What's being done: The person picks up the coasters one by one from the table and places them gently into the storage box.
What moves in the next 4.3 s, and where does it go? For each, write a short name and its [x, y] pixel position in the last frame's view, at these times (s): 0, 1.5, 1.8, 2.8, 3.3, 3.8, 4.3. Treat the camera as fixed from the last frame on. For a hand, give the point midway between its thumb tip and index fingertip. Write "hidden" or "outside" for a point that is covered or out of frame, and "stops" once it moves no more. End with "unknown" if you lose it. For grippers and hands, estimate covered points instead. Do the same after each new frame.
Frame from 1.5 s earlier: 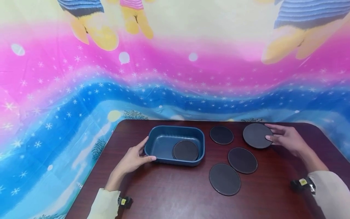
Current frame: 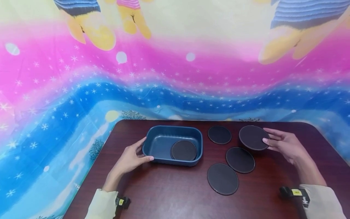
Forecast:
round dark brown coaster: [254, 138] [243, 140] [241, 139] [234, 140] [226, 143] [222, 143] [216, 143]
right hand: [264, 134] [253, 135] [252, 135] [244, 135] [237, 137] [232, 138] [226, 138]

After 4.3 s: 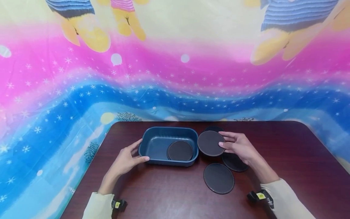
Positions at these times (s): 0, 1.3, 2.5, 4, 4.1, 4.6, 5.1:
round dark brown coaster: [212, 143] [201, 141] [190, 142] [183, 143] [182, 143] [182, 144] [180, 146]
right hand: [221, 137] [211, 135] [199, 136] [191, 137] [191, 137] [190, 137] [188, 139]

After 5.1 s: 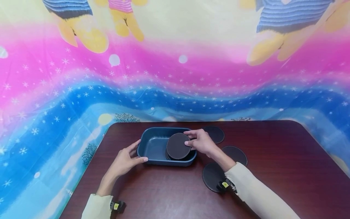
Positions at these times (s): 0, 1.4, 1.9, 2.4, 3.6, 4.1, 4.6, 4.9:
right hand: [186, 139] [211, 134] [229, 138] [239, 142] [237, 155] [241, 151] stops

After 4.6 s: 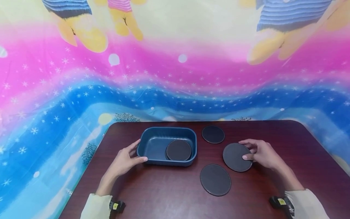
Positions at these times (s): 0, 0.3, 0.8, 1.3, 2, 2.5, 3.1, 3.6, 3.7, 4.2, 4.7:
round dark brown coaster: [237, 158] [237, 157] [234, 154] [232, 148] [231, 147] [230, 147] [224, 141] [216, 140] [215, 140] [209, 140] [203, 139]
right hand: [242, 151] [242, 151] [241, 148] [242, 144] [242, 142] [241, 143] [235, 137] [227, 136] [226, 135] [219, 135] [214, 134]

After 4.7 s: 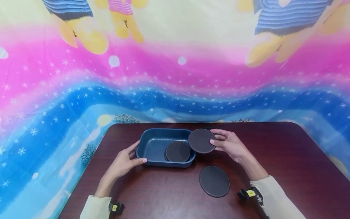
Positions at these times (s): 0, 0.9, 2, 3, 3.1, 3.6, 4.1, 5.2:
round dark brown coaster: [202, 141] [194, 141] [186, 140] [181, 143] [180, 144] [179, 145] stops
right hand: [213, 136] [205, 135] [197, 135] [190, 136] [189, 137] [186, 138] stops

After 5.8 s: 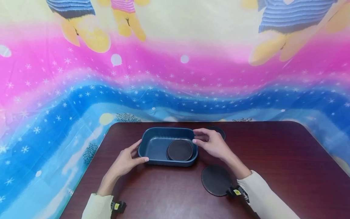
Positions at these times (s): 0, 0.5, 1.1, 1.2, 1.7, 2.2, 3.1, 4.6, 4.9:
round dark brown coaster: [217, 180] [217, 180] [217, 180] [217, 180] [217, 180] [217, 180] [218, 178] [224, 152] [223, 149]
right hand: [195, 136] [208, 144] [219, 153] [220, 155] [225, 165] [221, 176] [222, 172] [234, 146] [233, 143]

